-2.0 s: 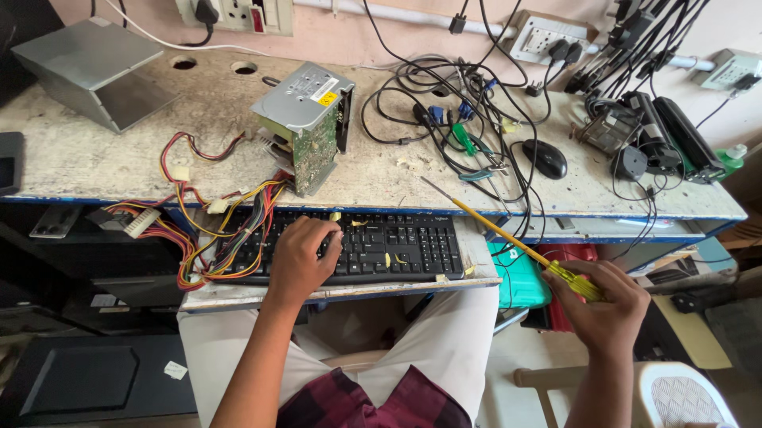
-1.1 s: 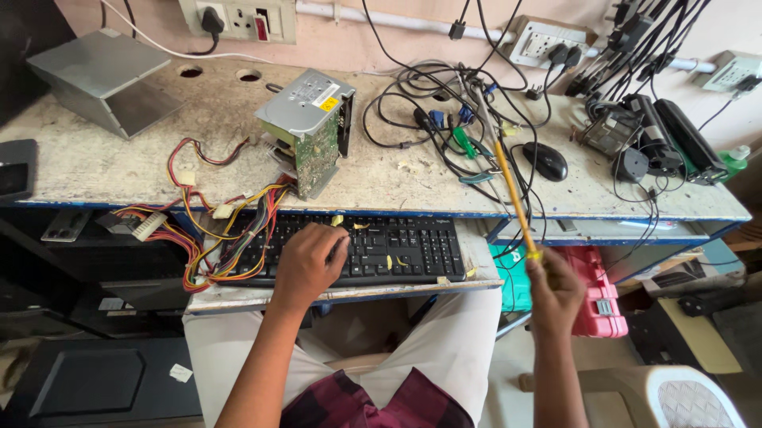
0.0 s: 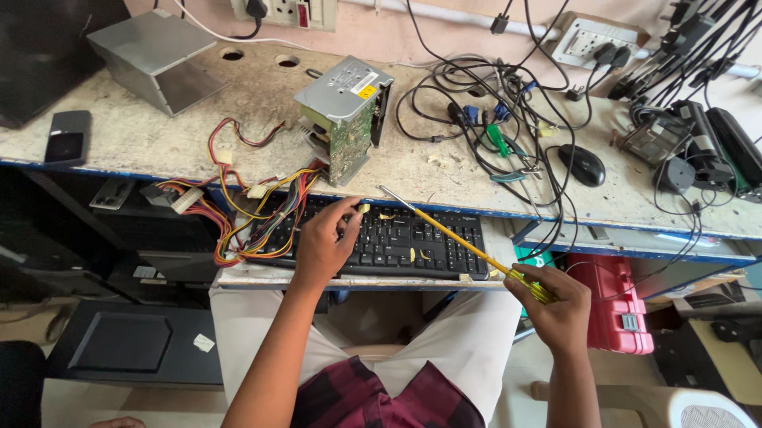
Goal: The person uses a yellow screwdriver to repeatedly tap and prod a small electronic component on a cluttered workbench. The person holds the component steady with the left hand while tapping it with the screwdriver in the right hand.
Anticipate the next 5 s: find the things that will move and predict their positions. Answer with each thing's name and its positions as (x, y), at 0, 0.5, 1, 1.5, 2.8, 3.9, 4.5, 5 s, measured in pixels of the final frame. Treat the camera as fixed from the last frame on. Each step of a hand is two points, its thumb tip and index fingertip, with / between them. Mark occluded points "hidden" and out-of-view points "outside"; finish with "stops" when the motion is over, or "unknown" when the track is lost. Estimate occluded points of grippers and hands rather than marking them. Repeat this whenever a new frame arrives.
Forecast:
long yellow screwdriver: (479, 253) (466, 252) (467, 255) (465, 252) (463, 255) (465, 254) (466, 254) (453, 250)
left hand: (359, 217)/(356, 199) (361, 215)/(355, 190) (366, 218)/(364, 186) (366, 222)/(360, 187) (368, 223)/(362, 186) (365, 222)/(362, 185) (367, 222)/(363, 183) (345, 210)/(340, 190)
right hand: (509, 281)/(518, 266) (500, 281)/(508, 266) (500, 283)/(508, 267) (498, 282)/(507, 268) (495, 284)/(505, 268) (498, 286)/(510, 269) (498, 285)/(509, 267) (487, 280)/(496, 264)

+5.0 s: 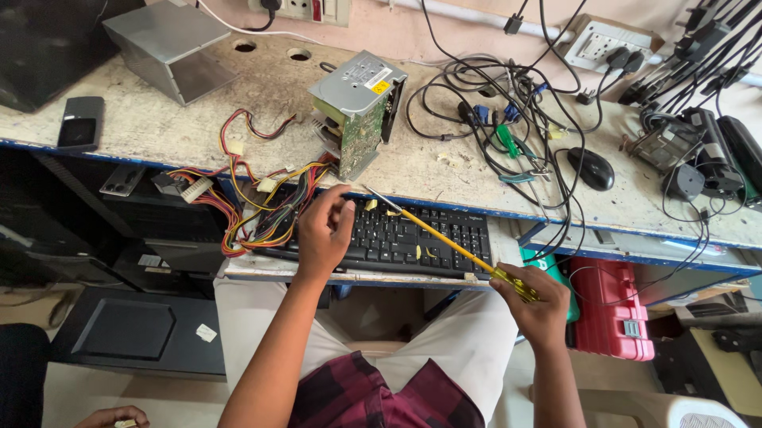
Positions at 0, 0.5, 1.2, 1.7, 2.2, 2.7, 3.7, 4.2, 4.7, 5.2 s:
long yellow screwdriver: (460, 248) (443, 243) (439, 244) (438, 244) (441, 244) (442, 244) (442, 236) (440, 241) stops
bundle of multicolored power supply wires: (245, 204) (239, 215) stops
left hand: (353, 205)/(348, 185) (350, 204)/(330, 172) (351, 205)/(332, 173) (351, 205)/(333, 176) (354, 209)/(334, 175) (354, 207)/(336, 176) (353, 209)/(340, 183) (353, 210)/(339, 188) stops
right hand: (494, 279)/(503, 264) (476, 275)/(485, 259) (472, 276)/(479, 261) (469, 277)/(476, 262) (474, 274)/(483, 259) (475, 274)/(481, 259) (474, 268)/(493, 262) (469, 274)/(480, 266) stops

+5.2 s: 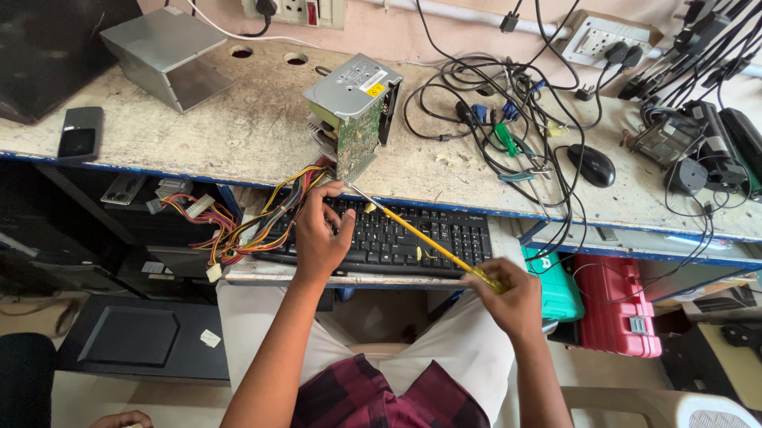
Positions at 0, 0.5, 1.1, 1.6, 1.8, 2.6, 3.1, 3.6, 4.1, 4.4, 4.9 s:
right hand: (472, 273)/(482, 270) (473, 271)/(491, 267) (482, 263)/(485, 277) (481, 269)/(486, 265) (474, 274)/(486, 269) (473, 275)/(476, 261) (478, 272)/(477, 265) (471, 277)/(488, 267) (475, 273)/(489, 265) (473, 274)/(489, 263) (481, 260)/(484, 270)

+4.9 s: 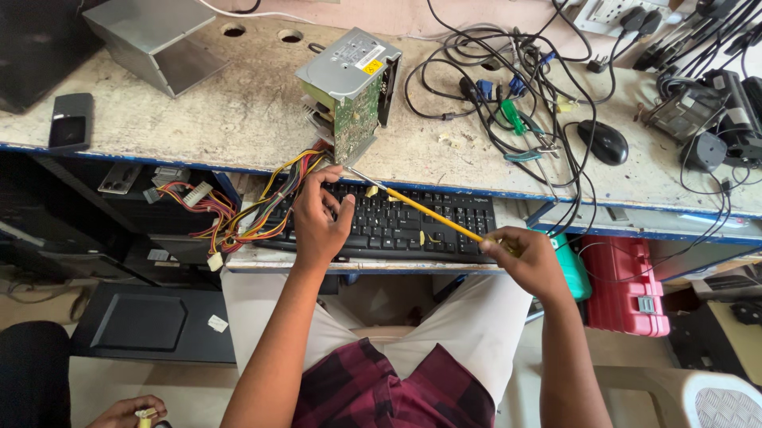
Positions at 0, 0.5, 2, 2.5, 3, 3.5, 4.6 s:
long yellow screwdriver: (445, 221) (449, 219) (446, 213) (439, 226) (433, 223) (451, 194) (455, 195)
right hand: (485, 242)/(489, 252) (479, 246)/(497, 232) (484, 242)/(498, 231) (477, 250)/(476, 249) (494, 240)/(494, 236) (548, 212)/(557, 197) (540, 211)/(544, 197)

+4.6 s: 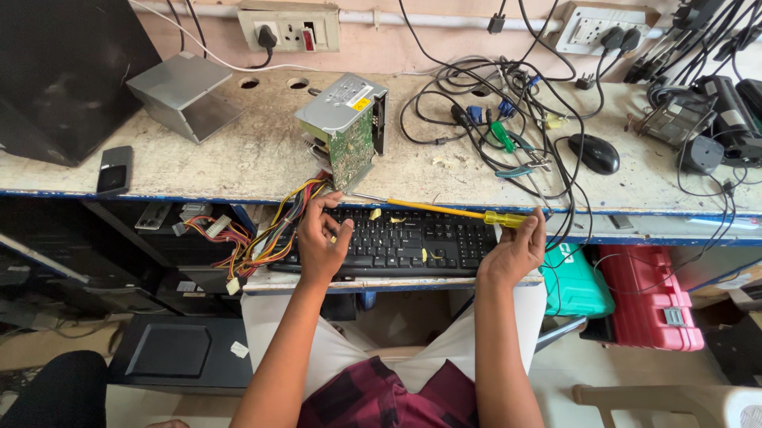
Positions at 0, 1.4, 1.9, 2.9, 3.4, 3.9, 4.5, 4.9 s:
long yellow screwdriver: (452, 212) (454, 209) (458, 208) (456, 208) (464, 213) (475, 211) (499, 187) (494, 190)
left hand: (350, 222)/(335, 207) (356, 226)/(339, 207) (401, 223)/(403, 202) (435, 217)/(444, 203) (376, 191)/(373, 172) (380, 177)/(381, 172) (450, 156)/(456, 150) (443, 161)/(450, 157)
right hand: (534, 221)/(538, 208) (541, 227)/(542, 215) (539, 227)/(540, 212) (533, 226)/(533, 210) (547, 238)/(543, 231) (555, 246)/(546, 240) stops

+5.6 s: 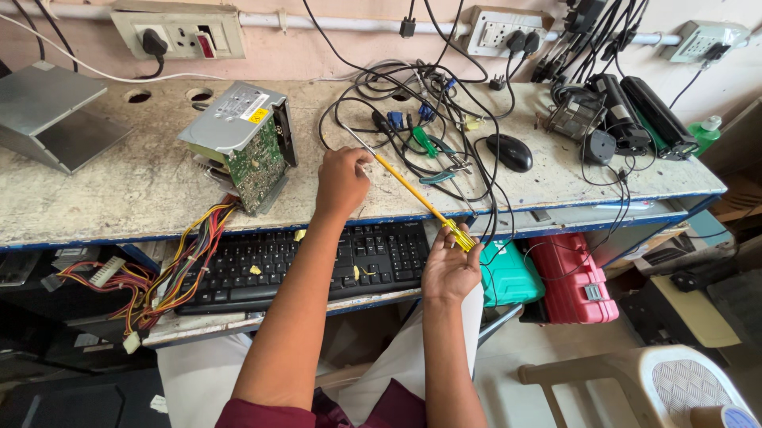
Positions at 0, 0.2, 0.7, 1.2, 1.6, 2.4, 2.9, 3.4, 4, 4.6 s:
long yellow screwdriver: (417, 194) (417, 193) (425, 194) (452, 195) (440, 195) (431, 199) (418, 210) (391, 229) stops
left hand: (359, 170)/(370, 161) (363, 170)/(370, 161) (375, 175)/(376, 170) (376, 175)/(384, 160) (380, 178)/(387, 175) (375, 172)/(378, 172) (311, 181)/(310, 184) (272, 220)/(270, 206) stops

